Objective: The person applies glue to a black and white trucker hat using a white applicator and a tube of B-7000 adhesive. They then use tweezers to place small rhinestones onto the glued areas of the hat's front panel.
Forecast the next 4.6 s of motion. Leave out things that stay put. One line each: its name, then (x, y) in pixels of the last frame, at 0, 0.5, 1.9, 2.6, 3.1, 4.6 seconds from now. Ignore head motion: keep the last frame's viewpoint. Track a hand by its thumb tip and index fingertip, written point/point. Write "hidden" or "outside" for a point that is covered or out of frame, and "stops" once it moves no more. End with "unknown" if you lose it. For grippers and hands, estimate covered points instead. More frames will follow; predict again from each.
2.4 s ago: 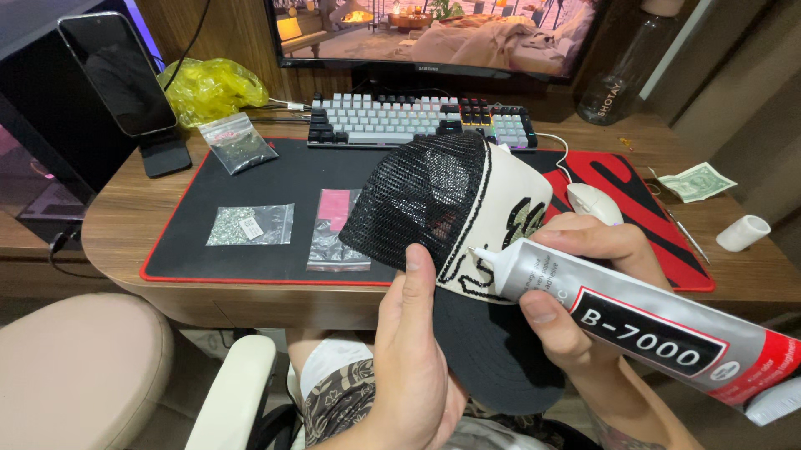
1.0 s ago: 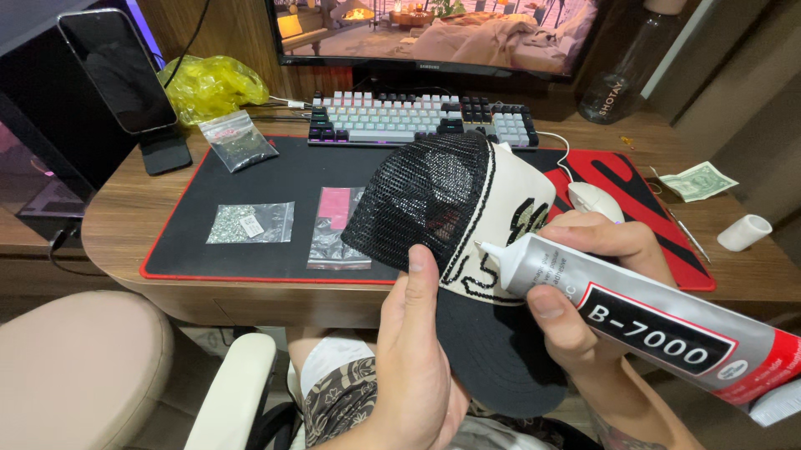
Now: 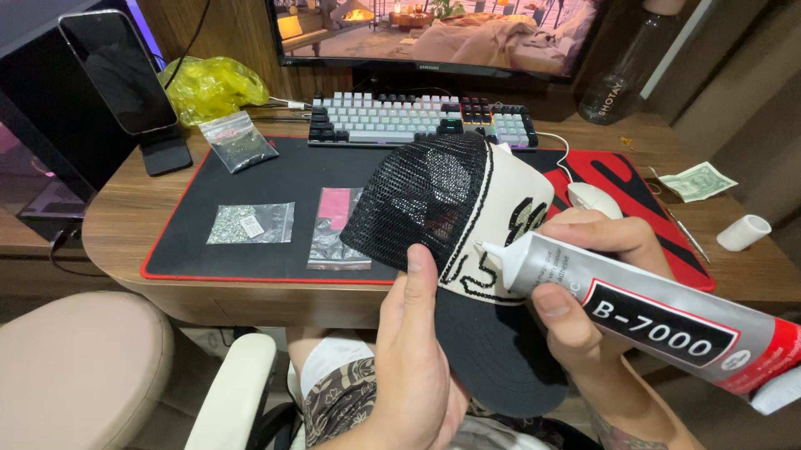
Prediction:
black and white trucker hat: (463, 250) (461, 250) (461, 251) (462, 250) (464, 250) (229, 149)
B-7000 glue tube: (653, 320) (652, 319) (650, 322) (650, 319) (729, 220) (553, 222)
left hand: (413, 254)/(468, 248) (413, 255)/(467, 248) (413, 254)/(473, 236) (412, 255)/(470, 245) (403, 239)/(449, 225) (129, 151)/(219, 94)
right hand: (545, 286)/(566, 240) (541, 282)/(565, 237) (535, 294)/(559, 245) (542, 283)/(562, 239) (753, 198)/(638, 202) (462, 249)/(451, 227)

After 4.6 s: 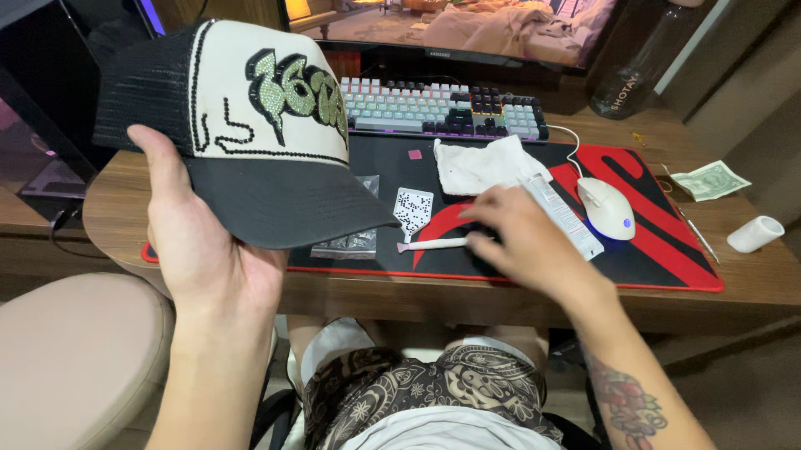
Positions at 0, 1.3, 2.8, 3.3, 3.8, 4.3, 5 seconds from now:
black and white trucker hat: (238, 131) (262, 141) (419, 207) (450, 240) stops
white applicator pen with pink end: (441, 244) (445, 160) (607, 177) (621, 246) (619, 249) (612, 247) (608, 248)
left hand: (135, 129)/(228, 73) (167, 133)/(235, 96) (352, 186)/(407, 189) (397, 218)/(456, 213) (397, 220)/(460, 212) (397, 221)/(462, 214) (398, 222)/(458, 206)
right hand: (469, 242)/(458, 220) (427, 189)/(431, 201) (535, 188)/(526, 185) (526, 228)/(527, 223) (524, 233)/(521, 227) (520, 232)/(517, 226) (514, 235)/(514, 227)

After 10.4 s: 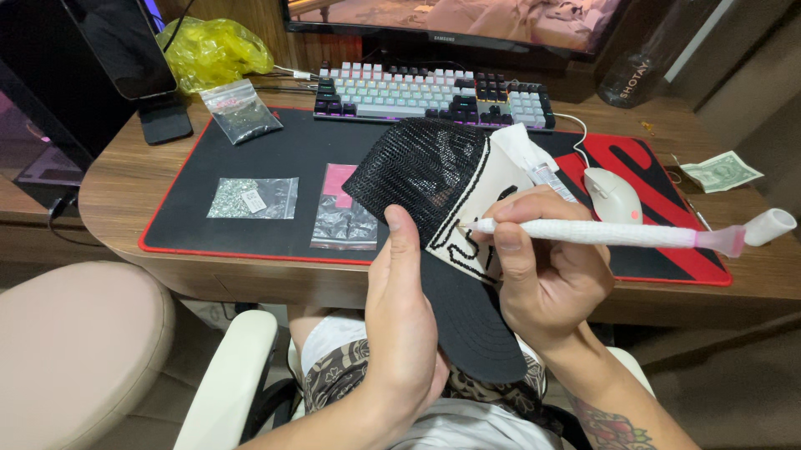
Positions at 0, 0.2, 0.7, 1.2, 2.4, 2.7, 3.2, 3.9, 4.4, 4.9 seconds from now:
black and white trucker hat: (448, 235) (447, 235) (446, 235) (445, 235) (442, 230) (446, 232) (447, 231) (451, 235) (448, 231) (271, 136)
white applicator pen with pink end: (605, 234) (605, 233) (603, 233) (604, 234) hidden hidden (619, 200) (597, 253) (616, 224) (498, 229)
left hand: (394, 214)/(447, 199) (392, 214)/(450, 197) (392, 213)/(451, 199) (391, 212)/(451, 199) (380, 208)/(435, 221) (375, 197)/(438, 194) (380, 202)/(446, 192) (383, 206)/(440, 200) (379, 204)/(424, 202) (174, 126)/(234, 89)
right hand: (511, 225)/(513, 217) (510, 226)/(512, 218) (507, 225)/(510, 217) (513, 224)/(510, 216) (621, 178)/(587, 190) (604, 190)/(586, 185) (522, 202)/(527, 188) (496, 229)/(497, 218) (542, 213)/(546, 199) (527, 232)/(525, 229)

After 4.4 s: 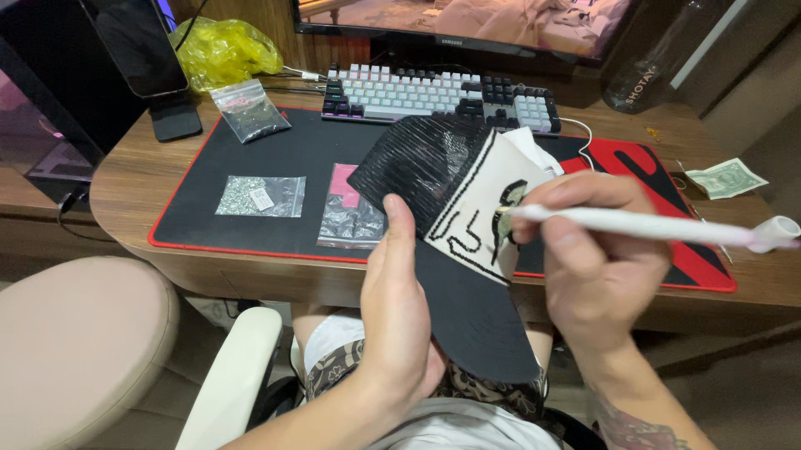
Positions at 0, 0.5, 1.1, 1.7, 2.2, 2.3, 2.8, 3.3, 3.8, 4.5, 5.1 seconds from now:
black and white trucker hat: (456, 233) (284, 136) (348, 163) (404, 202) (471, 257) (471, 256) (482, 268) stops
white applicator pen with pink end: (632, 224) (505, 232) (490, 226) stops
metal tweezers: hidden (497, 204) (493, 204) (682, 116) (675, 204) (664, 222) (645, 299) (633, 305) (635, 306) (630, 300) (627, 301)
left hand: (388, 205)/(432, 204) (192, 125)/(249, 89) (258, 141)/(306, 116) (328, 170)/(384, 150) (413, 207)/(483, 213) (416, 206)/(488, 208) (424, 218)/(492, 222) stops
right hand: (550, 216)/(553, 202) (532, 236)/(530, 233) (512, 212)/(510, 205) (649, 153)/(675, 147) (606, 245)/(583, 228) (590, 235)/(569, 225) (538, 267)/(547, 270) (531, 264)/(537, 268) (530, 259)/(537, 269) (529, 257)/(536, 271) (526, 266)/(535, 270)

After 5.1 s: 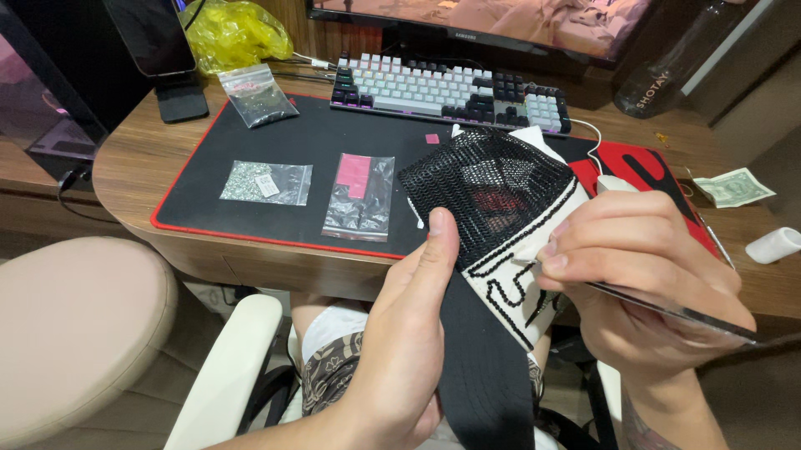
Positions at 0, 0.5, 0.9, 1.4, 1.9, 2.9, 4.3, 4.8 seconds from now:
black and white trucker hat: (496, 267) (492, 266) (380, 176) (298, 135) (332, 156) (335, 150) (316, 141) (318, 144)
white applicator pen with pink end: (499, 222) (499, 222) (499, 222) (499, 222) (499, 222) (499, 222) (484, 158) (467, 153)
metal tweezers: (646, 301) (651, 290) (679, 140) (519, 178) (510, 167) (477, 210) hidden hidden
left hand: (440, 215)/(510, 217) (435, 212)/(500, 216) (294, 126)/(387, 130) (196, 102)/(262, 91) (240, 119)/(297, 103) (236, 108)/(304, 90) (209, 99)/(279, 76) (214, 101)/(283, 79)
right hand: (540, 262)/(548, 267) (548, 265)/(557, 265) (613, 131)/(606, 137) (507, 192)/(515, 195) (510, 194)/(515, 188) (506, 208)/(497, 188) (446, 176)/(444, 181) (437, 180)/(437, 187)

